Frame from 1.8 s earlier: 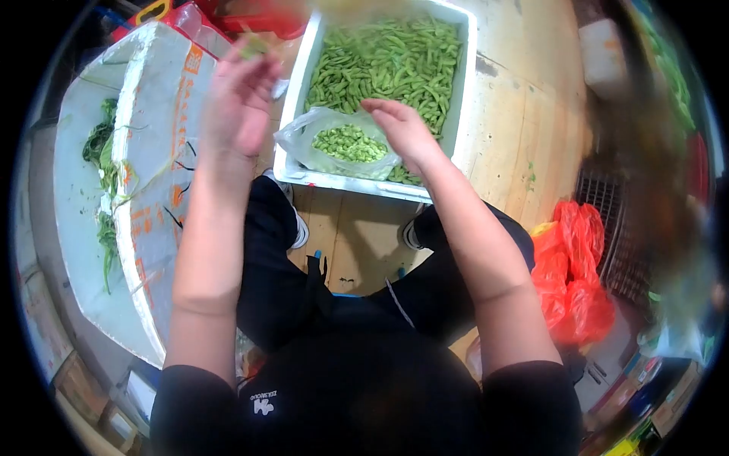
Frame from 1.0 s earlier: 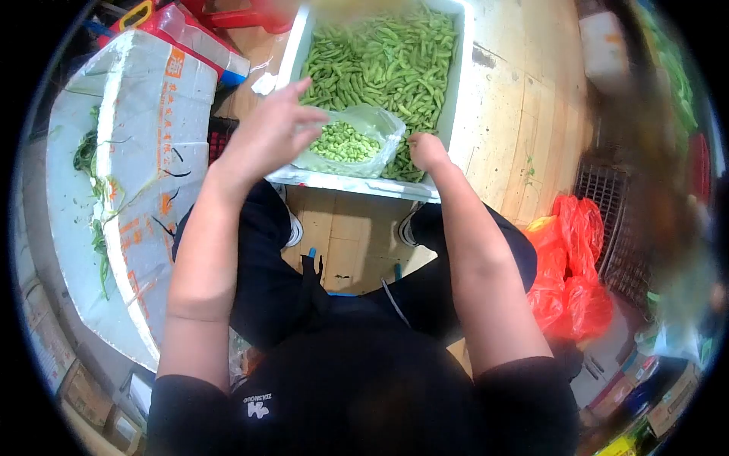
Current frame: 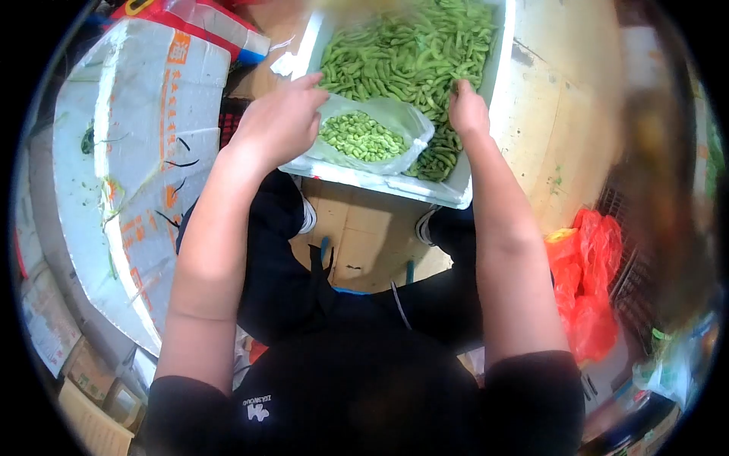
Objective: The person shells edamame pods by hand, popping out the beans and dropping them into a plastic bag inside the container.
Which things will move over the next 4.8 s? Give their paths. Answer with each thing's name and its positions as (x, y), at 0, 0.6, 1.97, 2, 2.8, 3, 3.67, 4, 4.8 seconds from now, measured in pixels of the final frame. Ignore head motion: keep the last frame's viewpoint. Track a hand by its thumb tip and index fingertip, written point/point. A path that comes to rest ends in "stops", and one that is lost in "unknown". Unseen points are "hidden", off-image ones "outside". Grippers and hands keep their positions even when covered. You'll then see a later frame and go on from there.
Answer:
green edamame pod: (456, 88) (389, 117) (397, 87) (397, 86) (389, 90) (390, 93) (390, 97) (390, 106) (400, 103)
left hand: (312, 111)/(319, 94) (379, 140)/(384, 132) (379, 93)/(397, 95) (380, 94)/(397, 95) (386, 110)/(389, 93) (385, 110)/(387, 100) (386, 116)/(386, 97) (390, 124)/(387, 106) (392, 117)/(402, 114)
right hand: (454, 96)/(457, 88) (407, 140)/(392, 110) (403, 88)/(403, 75) (404, 86)/(403, 73) (398, 98)/(388, 81) (400, 97)/(389, 85) (403, 108)/(399, 91) (403, 117)/(400, 101) (423, 108)/(408, 99)

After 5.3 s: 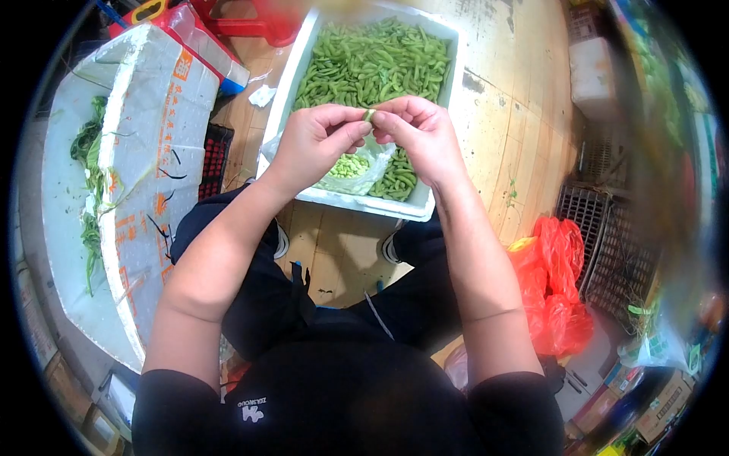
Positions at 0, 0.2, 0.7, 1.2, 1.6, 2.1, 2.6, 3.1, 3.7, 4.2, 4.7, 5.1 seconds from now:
left hand: (364, 126)/(372, 120) (362, 122)/(370, 119) (358, 117)/(366, 122) (357, 117)/(364, 122) (353, 132)/(357, 127) (354, 129)/(355, 134) (352, 130)/(350, 133) (352, 120)/(359, 124) (349, 118)/(354, 127) (347, 116)/(350, 125) (357, 127)/(354, 128) (343, 123)/(343, 128)
right hand: (378, 117)/(375, 114) (378, 119)/(374, 106) (375, 123)/(377, 108) (369, 122)/(372, 109) (371, 129)/(372, 123) (367, 127)/(364, 114) (363, 128)/(356, 123) (365, 127)/(361, 117) (366, 119)/(353, 112) (366, 121)/(365, 106) (374, 117)/(366, 113) (391, 106)/(376, 106)

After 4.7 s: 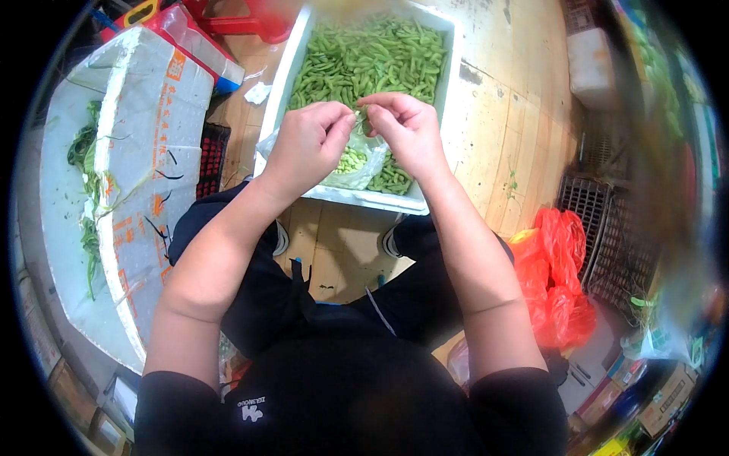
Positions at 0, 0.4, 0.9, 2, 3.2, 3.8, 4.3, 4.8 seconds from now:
green edamame pod: (362, 115) (373, 103) (366, 122) hidden (364, 102) (361, 95) (358, 104) (361, 113)
left hand: (351, 120)/(348, 121) (337, 117)/(338, 121) (72, 118)/(73, 119) (358, 101)/(359, 79) (355, 112)/(359, 99) (348, 100)/(357, 86) (356, 115)/(358, 101) (359, 120)/(358, 110)
right hand: (369, 110)/(361, 106) (386, 98)/(371, 98) (376, 134)/(365, 122) (351, 122)/(353, 96) (379, 92)/(373, 97) (375, 98)/(368, 90) (370, 107)/(366, 99) (369, 115)/(374, 112)

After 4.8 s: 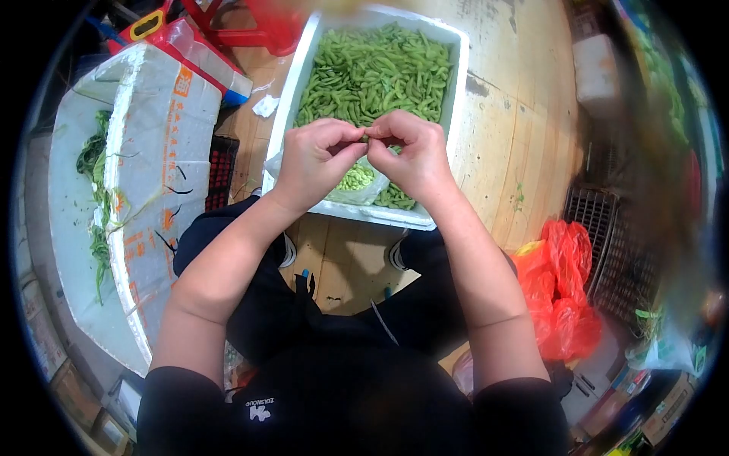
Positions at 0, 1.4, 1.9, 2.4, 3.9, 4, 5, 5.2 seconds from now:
green edamame pod: (366, 138) (364, 126) (360, 129) (361, 134) (336, 157) hidden hidden hidden
left hand: (363, 145)/(362, 134) (360, 135)/(361, 124) (355, 137)/(356, 132) (354, 141)/(354, 139) (330, 128)/(337, 133) (332, 127)/(339, 133) (102, 158)/(90, 134) (250, 109)/(259, 83)
right hand: (373, 140)/(378, 137) (373, 135)/(367, 118) (371, 137)/(363, 116) (371, 140)/(364, 122) (342, 163)/(335, 154) (342, 165)/(334, 156) (442, 122)/(434, 109) (424, 170)/(412, 160)

